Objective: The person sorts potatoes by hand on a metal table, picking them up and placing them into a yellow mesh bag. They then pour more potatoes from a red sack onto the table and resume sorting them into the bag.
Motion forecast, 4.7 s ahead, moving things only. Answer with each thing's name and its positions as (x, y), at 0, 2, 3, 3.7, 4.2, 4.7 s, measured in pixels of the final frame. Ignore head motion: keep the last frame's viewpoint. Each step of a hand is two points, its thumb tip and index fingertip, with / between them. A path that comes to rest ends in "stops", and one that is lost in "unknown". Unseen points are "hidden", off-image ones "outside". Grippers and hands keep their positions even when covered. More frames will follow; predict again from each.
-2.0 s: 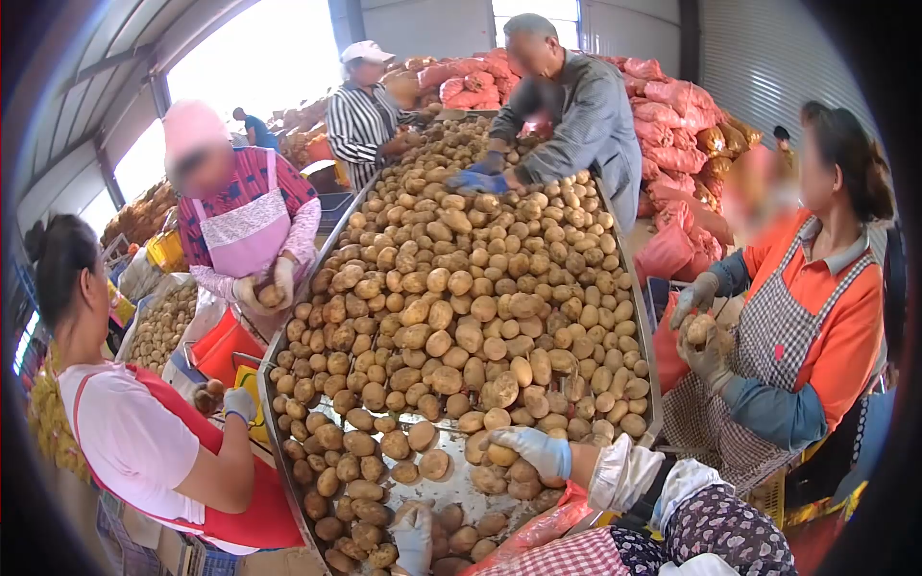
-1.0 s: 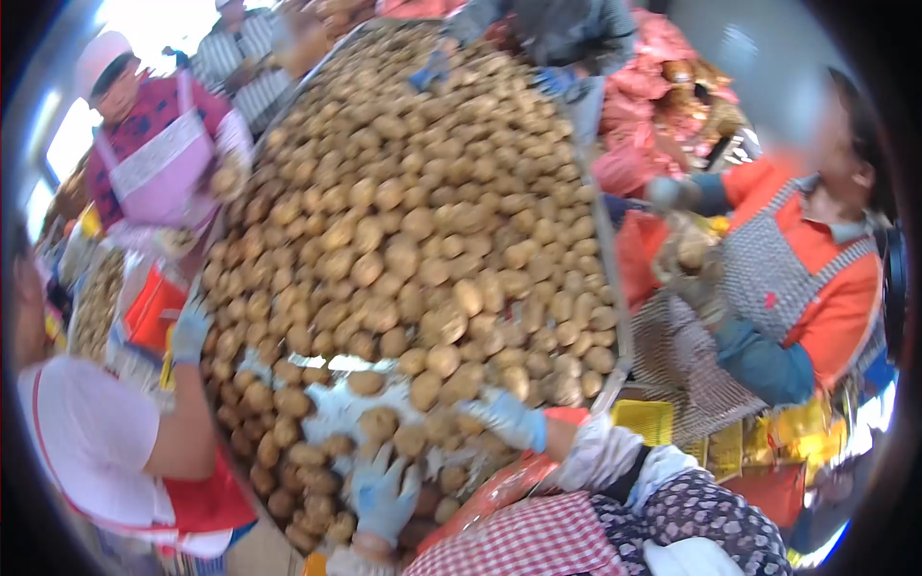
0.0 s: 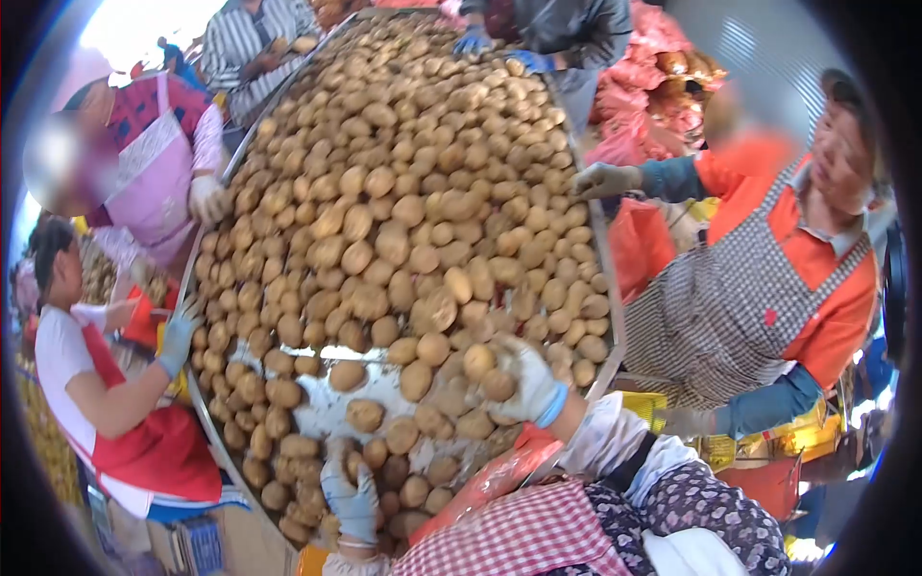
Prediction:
handful of potatoes: hidden hidden hidden (376, 313) (434, 320) (461, 333)
left hand: (366, 466)/(342, 444) (410, 410)/(397, 377) (391, 512)/(350, 486) (326, 361)/(300, 337) (324, 347)/(321, 323) (311, 367)/(311, 346)
right hand: (507, 331)/(473, 348) (460, 313)/(439, 320) (411, 397)/(403, 378) (376, 319)/(368, 295) (454, 293)/(431, 293) (484, 309)/(453, 306)

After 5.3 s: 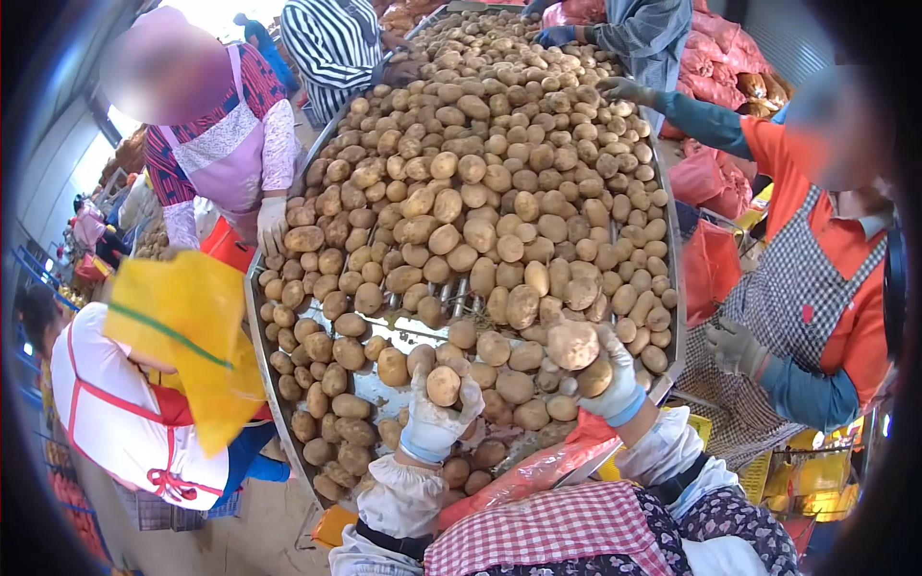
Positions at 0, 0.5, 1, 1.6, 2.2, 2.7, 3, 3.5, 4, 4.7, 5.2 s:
handful of potatoes: (579, 354) (546, 382) (596, 329) (616, 286) (699, 195) hidden hidden hidden hidden hidden hidden
small round potato: (444, 384) (469, 383) (572, 336) (596, 286) hidden hidden hidden hidden hidden hidden hidden
left hand: (428, 368)/(452, 362) (472, 377)/(477, 363) (439, 414)/(415, 381) (441, 403)/(415, 372) (447, 398)/(418, 370) (445, 395)/(416, 365) (443, 398)/(420, 366) (409, 516)/(371, 489) (382, 504)/(346, 477) (404, 429)/(372, 403) (398, 442)/(372, 415)
right hand: (611, 324)/(564, 325) (567, 354)/(528, 350) (638, 314)/(589, 304) (653, 274)/(614, 260) (723, 202)/(709, 198) (631, 214)/(615, 217) (549, 360)/(543, 335) (490, 465)/(493, 434) (452, 494)/(451, 460) (478, 436)/(458, 427) (501, 395)/(466, 408)

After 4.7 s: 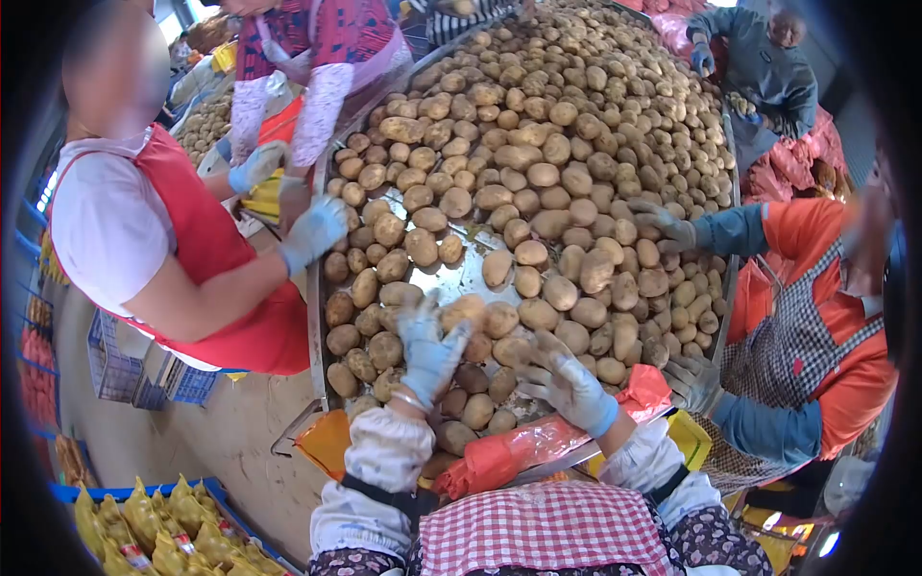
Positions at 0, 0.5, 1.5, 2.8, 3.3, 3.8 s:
smooth oval potato: hidden (550, 345) (638, 337) (697, 412) hidden hidden
left hand: (474, 330)/(447, 296) (452, 347)/(437, 312) (548, 339)/(540, 297) (539, 329)/(537, 317) (521, 269)/(521, 232) (477, 321)/(465, 276)
right hand: (557, 350)/(533, 341) (586, 320)/(545, 325) (650, 310)/(629, 304) (710, 395)/(690, 383) (671, 352)/(682, 330) (555, 301)/(565, 265)

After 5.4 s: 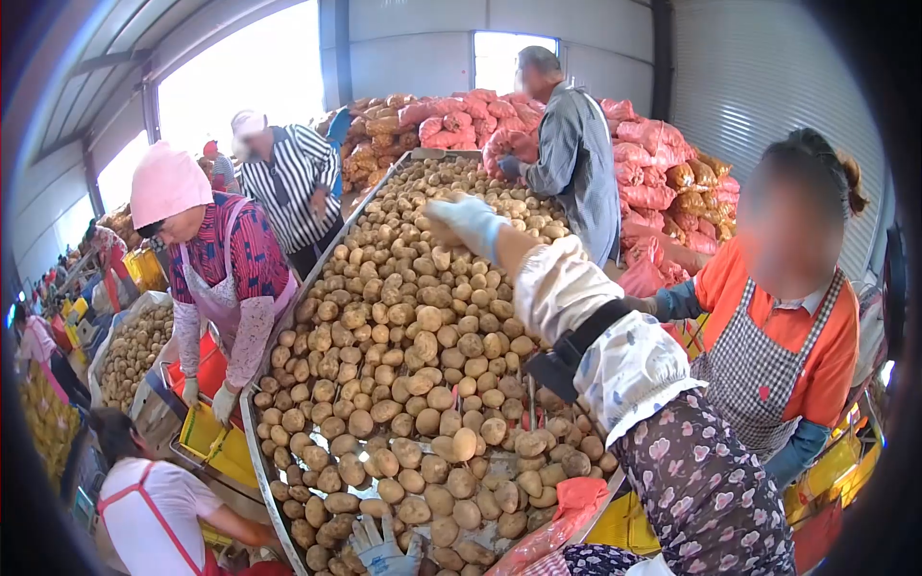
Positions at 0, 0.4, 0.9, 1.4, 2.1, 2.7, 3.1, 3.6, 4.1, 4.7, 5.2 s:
long brown potato: (444, 223) (448, 434) hidden hidden hidden hidden hidden hidden hidden hidden hidden
dirt-covered potato: hidden hidden hidden hidden (477, 553) (523, 505) (525, 494) (553, 497) (566, 467) hidden hidden
left hand: (415, 540)/(384, 512) (417, 545)/(385, 515) (516, 541)/(480, 503) (462, 548)/(437, 536) (418, 528)/(431, 532) outside outside (443, 566)/(410, 541) outside/(418, 553) stops
right hand: (425, 227)/(436, 235) (439, 419)/(431, 433) (480, 496)/(463, 494) (472, 551)/(464, 516) (487, 565)/(464, 535) (526, 482)/(503, 482) (531, 464)/(507, 476) (551, 469)/(532, 478) (559, 467)/(554, 453) (536, 499)/(515, 480) (522, 500)/(516, 482)

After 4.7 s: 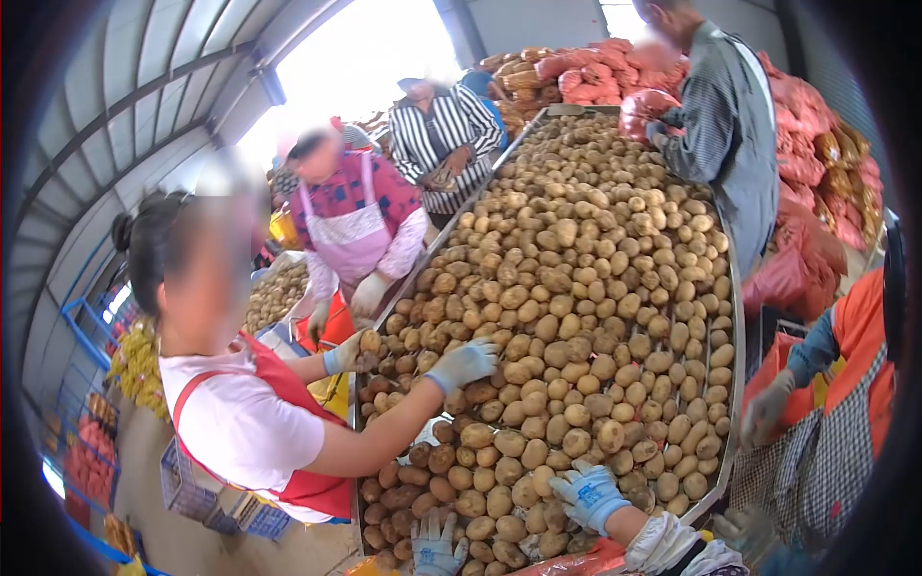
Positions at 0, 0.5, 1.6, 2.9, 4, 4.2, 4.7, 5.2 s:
handful of large potatoes: hidden hidden (575, 491) (557, 505) (532, 520) (539, 517) (562, 480) (555, 487)
left hand: (463, 541)/(449, 516) (465, 543)/(448, 515) (497, 493)/(485, 465) (514, 513)/(498, 477) (529, 541)/(520, 492) (532, 538)/(526, 490) (467, 430)/(456, 403) (479, 516)/(465, 484)
right hand: (564, 504)/(554, 480) (550, 500)/(557, 481) (569, 504)/(574, 476) (559, 488)/(543, 488) (539, 496)/(527, 506) (542, 497)/(536, 500) (577, 485)/(560, 465) (587, 475)/(560, 461)

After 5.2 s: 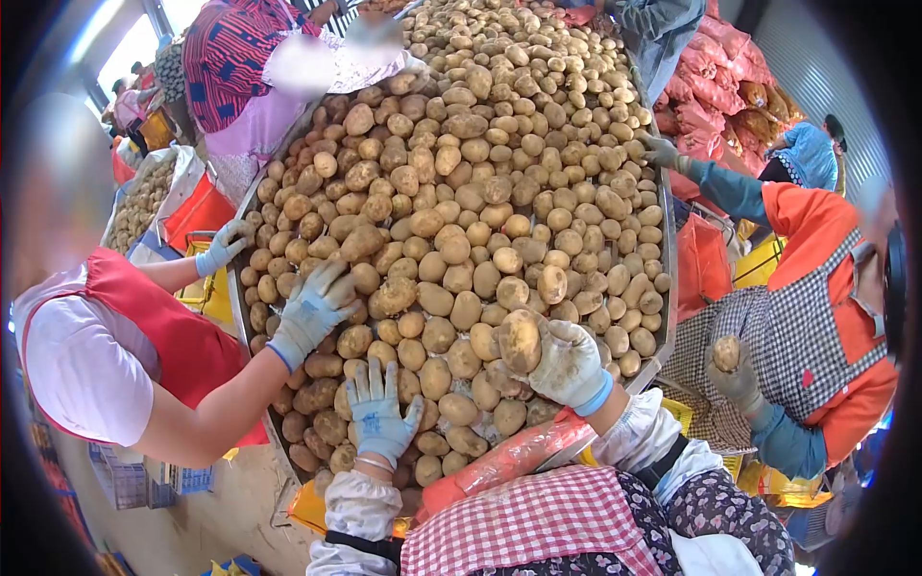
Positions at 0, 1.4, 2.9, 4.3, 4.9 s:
handful of large potatoes: (520, 343) (522, 341) (557, 333) (541, 392) (552, 419)
left hand: (419, 401)/(392, 362) (447, 320)/(426, 284) (475, 287)/(445, 264) (480, 374)/(505, 352) (529, 410)/(527, 377)
right hand: (558, 323)/(520, 309) (530, 329)/(509, 307) (594, 304)/(555, 297) (577, 346)/(533, 352) (596, 379)/(536, 379)

